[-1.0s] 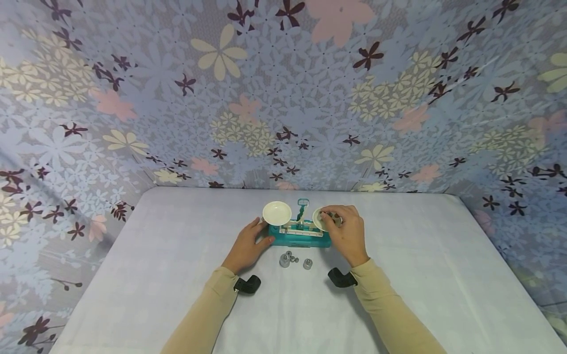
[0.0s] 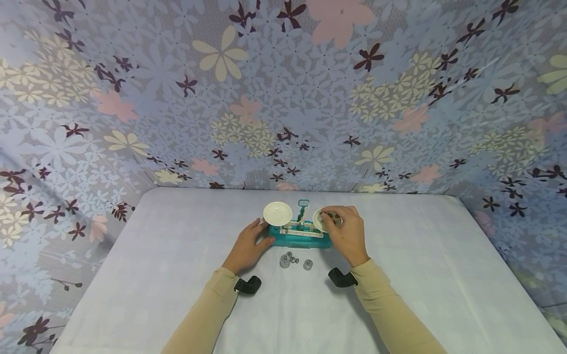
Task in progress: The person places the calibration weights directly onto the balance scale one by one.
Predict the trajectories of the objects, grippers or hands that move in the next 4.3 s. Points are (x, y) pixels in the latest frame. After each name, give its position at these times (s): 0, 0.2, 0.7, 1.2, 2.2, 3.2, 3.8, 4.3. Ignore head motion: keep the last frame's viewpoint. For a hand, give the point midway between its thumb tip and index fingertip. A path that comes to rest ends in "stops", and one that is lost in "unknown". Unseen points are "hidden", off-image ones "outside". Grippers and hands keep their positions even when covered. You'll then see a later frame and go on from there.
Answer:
right hand: (328, 212) (329, 211) (329, 211) (329, 215) (322, 235) (317, 249) (316, 253) (315, 256)

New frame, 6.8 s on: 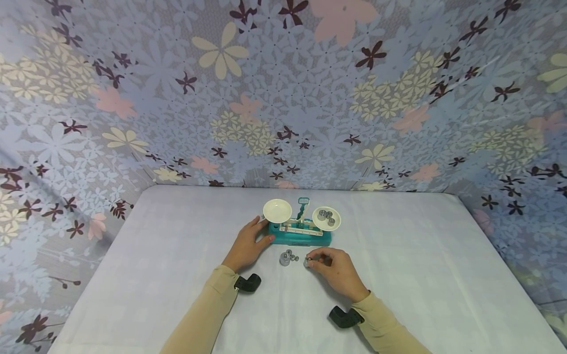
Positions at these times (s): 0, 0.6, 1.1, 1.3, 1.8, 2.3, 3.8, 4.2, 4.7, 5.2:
medium silver calibration weight: (307, 263) (307, 261) (307, 259) (307, 257) (307, 253) (307, 248) (311, 236) (313, 233) (315, 229) (318, 226)
right hand: (314, 260) (315, 259) (315, 256) (315, 255) (316, 251) (315, 246) (319, 233) (321, 229) (324, 225) (326, 222)

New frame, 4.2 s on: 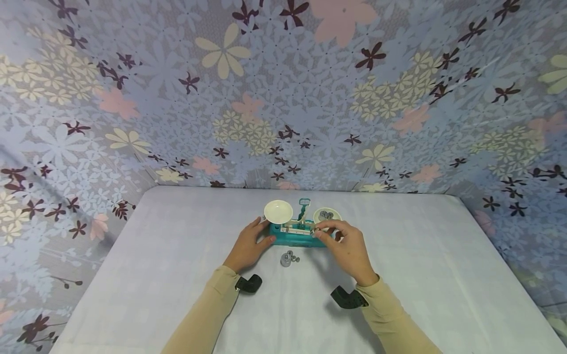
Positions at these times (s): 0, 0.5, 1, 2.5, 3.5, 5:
medium silver calibration weight: (314, 233) (316, 229) (319, 226) (322, 223) stops
right hand: (322, 229) (325, 225) (327, 222) (329, 220) stops

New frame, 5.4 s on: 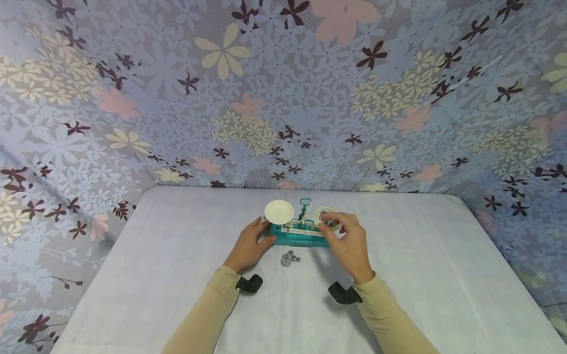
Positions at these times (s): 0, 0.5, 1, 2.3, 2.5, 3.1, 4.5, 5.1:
right hand: (326, 220) (317, 227) (306, 238) (293, 254) stops

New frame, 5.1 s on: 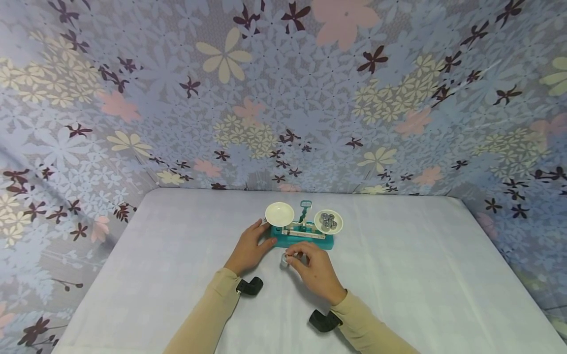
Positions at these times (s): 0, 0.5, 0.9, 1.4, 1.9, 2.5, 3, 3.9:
large silver calibration weight: (285, 261) (286, 253) (287, 245) (287, 233) (284, 223) (281, 216) (277, 214) (274, 214)
right hand: (293, 255) (293, 249) (294, 242) (294, 230) (292, 219) (288, 212) (283, 210) (280, 210)

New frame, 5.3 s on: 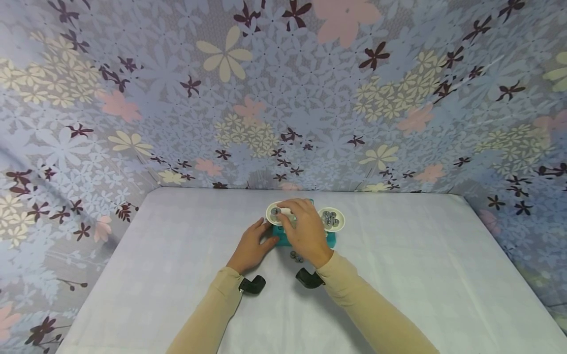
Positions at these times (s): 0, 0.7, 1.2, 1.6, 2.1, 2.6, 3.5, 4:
right hand: (285, 210) (289, 219) (292, 229) (294, 235) (295, 240) (295, 244) (298, 250) (298, 252)

